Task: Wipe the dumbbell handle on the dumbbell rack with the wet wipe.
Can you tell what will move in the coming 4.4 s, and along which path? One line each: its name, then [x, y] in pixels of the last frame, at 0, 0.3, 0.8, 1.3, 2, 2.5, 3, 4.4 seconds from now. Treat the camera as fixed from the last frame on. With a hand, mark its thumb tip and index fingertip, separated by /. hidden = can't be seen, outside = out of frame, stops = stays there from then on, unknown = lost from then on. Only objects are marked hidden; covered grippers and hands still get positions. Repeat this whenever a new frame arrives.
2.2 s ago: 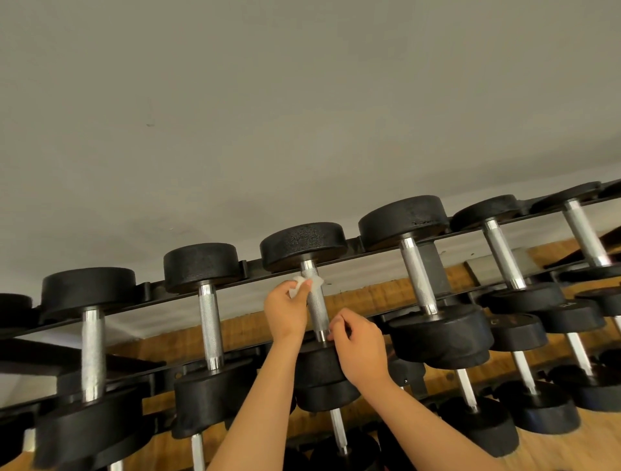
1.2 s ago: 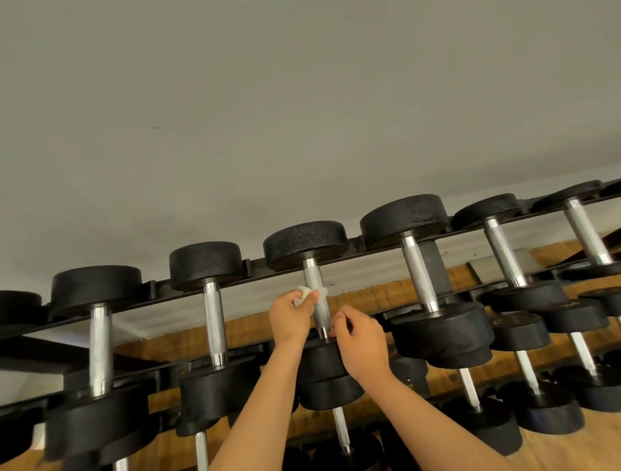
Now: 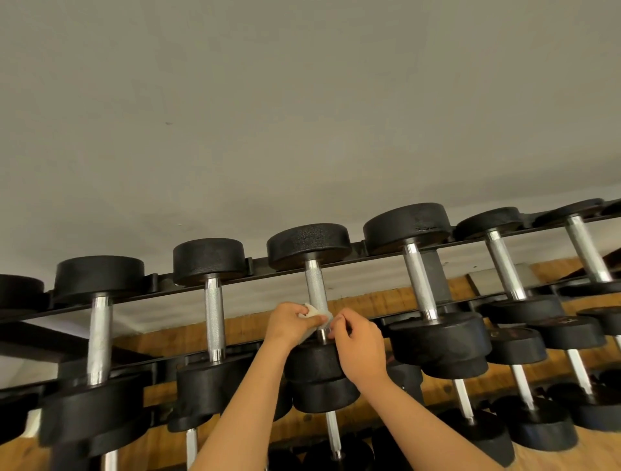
white wet wipe: [316, 316] [314, 319] [318, 322] [319, 327] [307, 277] [319, 318] [347, 328] [418, 338]
left hand: [327, 315]/[317, 324] [326, 319]/[316, 330] [333, 331]/[320, 333] [329, 333]/[319, 332] [311, 275]/[309, 281] [334, 323]/[320, 326] [354, 338]/[346, 345] [363, 329]/[356, 340]
right hand: [337, 318]/[331, 333] [339, 317]/[333, 333] [338, 318]/[332, 332] [368, 320]/[351, 329] [353, 319]/[342, 331] [355, 319]/[345, 332] [338, 372]/[352, 341] [443, 359]/[427, 328]

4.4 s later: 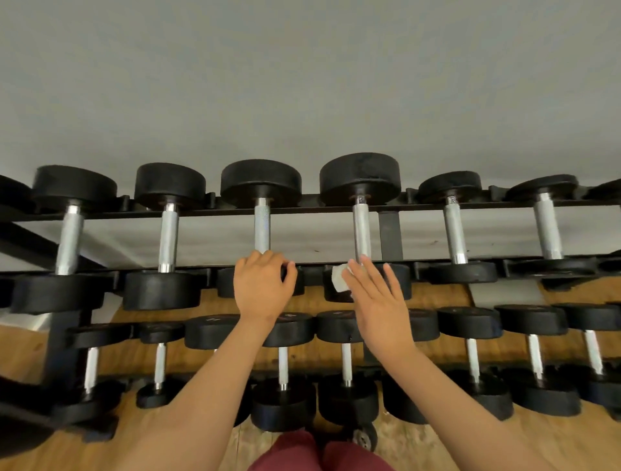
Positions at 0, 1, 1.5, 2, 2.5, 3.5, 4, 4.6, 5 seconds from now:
white wet wipe: [341, 278] [372, 291] [397, 175] [361, 171] [360, 170] [344, 172] [386, 207] [365, 206] [368, 207]
left hand: [288, 260]/[284, 271] [349, 258]/[353, 254] [362, 243]/[369, 256] [360, 247]/[369, 260] stops
right hand: [361, 300]/[349, 269] [389, 306]/[378, 282] [412, 184]/[407, 162] [372, 181]/[364, 158] [368, 178]/[363, 157] [354, 181]/[346, 160] [386, 213]/[381, 208] [370, 202]/[366, 201] [367, 203]/[367, 201]

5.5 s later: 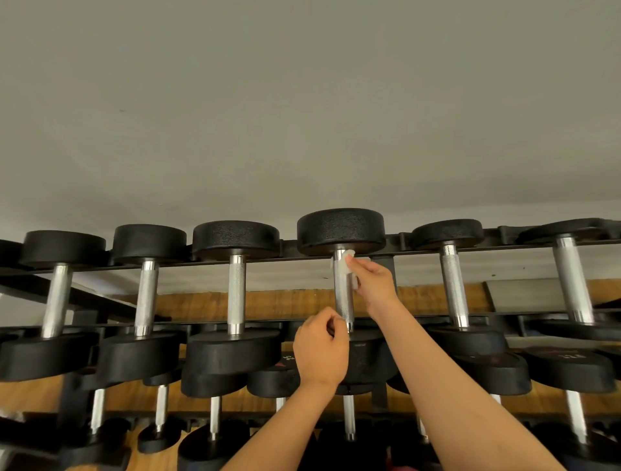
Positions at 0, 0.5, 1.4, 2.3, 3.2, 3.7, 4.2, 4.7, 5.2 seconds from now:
white wet wipe: [349, 264] [349, 262] [348, 269] [348, 274] [349, 293] [354, 312] [351, 316] [342, 259] [357, 275]
left hand: [339, 316]/[347, 329] [340, 316]/[348, 329] [339, 315]/[347, 330] [333, 316]/[343, 328] [325, 318]/[337, 328] stops
right hand: [346, 259]/[346, 260] [344, 263]/[346, 267] [345, 270]/[346, 270] [344, 276]/[349, 275] [341, 293]/[345, 289] [348, 314]/[352, 307] [345, 325]/[350, 308] [341, 257]/[347, 255] [347, 278]/[351, 274]

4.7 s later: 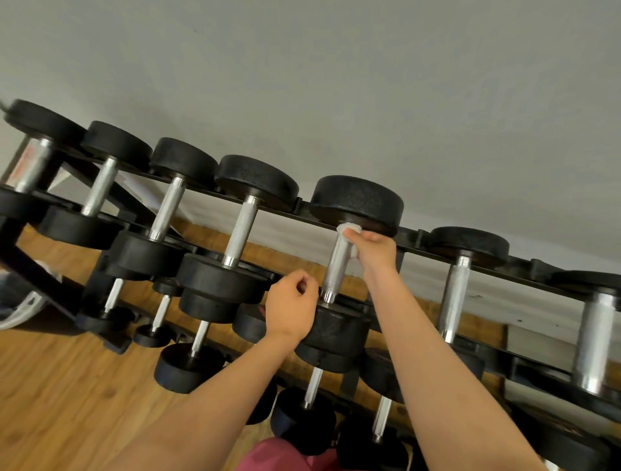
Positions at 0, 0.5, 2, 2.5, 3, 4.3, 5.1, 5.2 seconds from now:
white wet wipe: [348, 233] [357, 252] [298, 258] [320, 280] [325, 287] stops
left hand: [310, 279]/[315, 293] [310, 279]/[313, 295] [289, 252]/[285, 255] [313, 286]/[324, 284] [326, 297]/[325, 289] [339, 290]/[332, 286] [323, 290]/[324, 279] [325, 290]/[325, 277]
right hand: [347, 230]/[355, 232] [345, 251]/[351, 250] [355, 290]/[346, 288] [339, 284]/[330, 288] [340, 286]/[330, 288] [343, 286]/[338, 282] stops

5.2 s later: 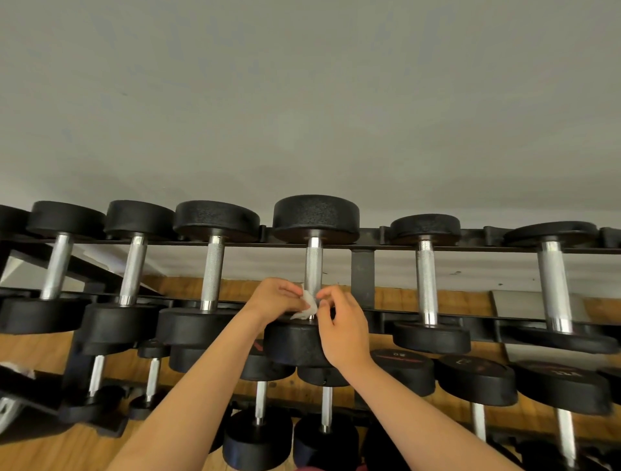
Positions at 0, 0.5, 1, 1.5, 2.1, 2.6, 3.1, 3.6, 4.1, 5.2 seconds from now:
white wet wipe: [307, 305] [302, 303] [304, 298] [303, 287] [303, 280] [306, 272] [305, 264] [306, 260] [306, 255] [314, 257]
left hand: [308, 308]/[305, 295] [307, 303]/[304, 305] [311, 298]/[307, 294] [312, 287]/[308, 287] [312, 277]/[304, 273] [316, 265]/[306, 262] [313, 255]/[304, 255] [316, 254]/[308, 253] [312, 252]/[297, 248] [313, 256]/[311, 256]
right hand: [320, 300]/[315, 299] [320, 301]/[315, 302] [319, 301]/[313, 308] [318, 302]/[312, 312] stops

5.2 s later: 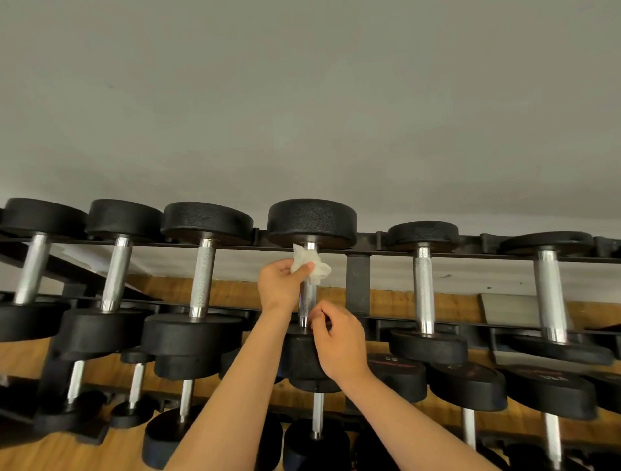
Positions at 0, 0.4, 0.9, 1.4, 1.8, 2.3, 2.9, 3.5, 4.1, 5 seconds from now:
white wet wipe: [310, 263] [309, 255] [302, 255] [294, 254] [296, 251] [308, 254] [308, 253] [298, 272] [298, 304] [349, 357]
left hand: [309, 262]/[306, 262] [302, 250]/[304, 252] [289, 253]/[297, 252] [298, 252]/[302, 257] [308, 248]/[296, 247] [307, 252]/[302, 251] [304, 250]/[300, 247] [300, 269]/[297, 269] [302, 307]/[297, 301] [354, 361]/[357, 356]
right hand: [315, 311]/[308, 324] [315, 311]/[307, 322] [314, 311]/[306, 322] [315, 311]/[306, 319] [315, 311]/[306, 320] [316, 311]/[307, 321] [318, 311]/[308, 322] [316, 312]/[309, 323] [320, 308]/[310, 322] [354, 368]/[353, 354]

